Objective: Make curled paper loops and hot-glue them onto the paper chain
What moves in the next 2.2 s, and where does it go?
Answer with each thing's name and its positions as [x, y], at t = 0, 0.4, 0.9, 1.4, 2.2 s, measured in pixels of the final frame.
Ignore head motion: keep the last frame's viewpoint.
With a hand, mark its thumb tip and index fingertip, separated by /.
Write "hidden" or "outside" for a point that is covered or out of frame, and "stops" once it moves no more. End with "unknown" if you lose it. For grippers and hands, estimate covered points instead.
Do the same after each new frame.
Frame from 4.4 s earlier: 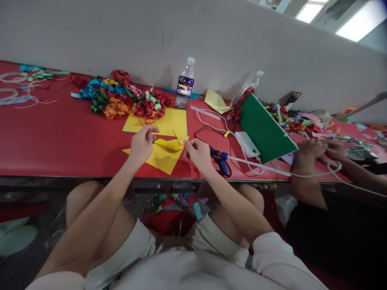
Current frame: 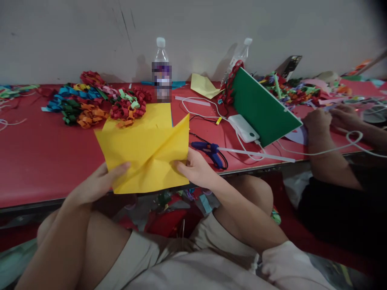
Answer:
creased yellow paper sheet: [146, 157] [145, 153] [138, 165] [150, 145] [146, 152]
left hand: [134, 166]/[135, 157] [124, 159]/[121, 159] [115, 165]/[115, 146] [130, 152]/[124, 146] [117, 152]/[114, 140]
right hand: [173, 165]/[167, 156] [174, 148]/[170, 152] [175, 178]/[164, 144] [174, 147]/[179, 128] [176, 151]/[174, 137]

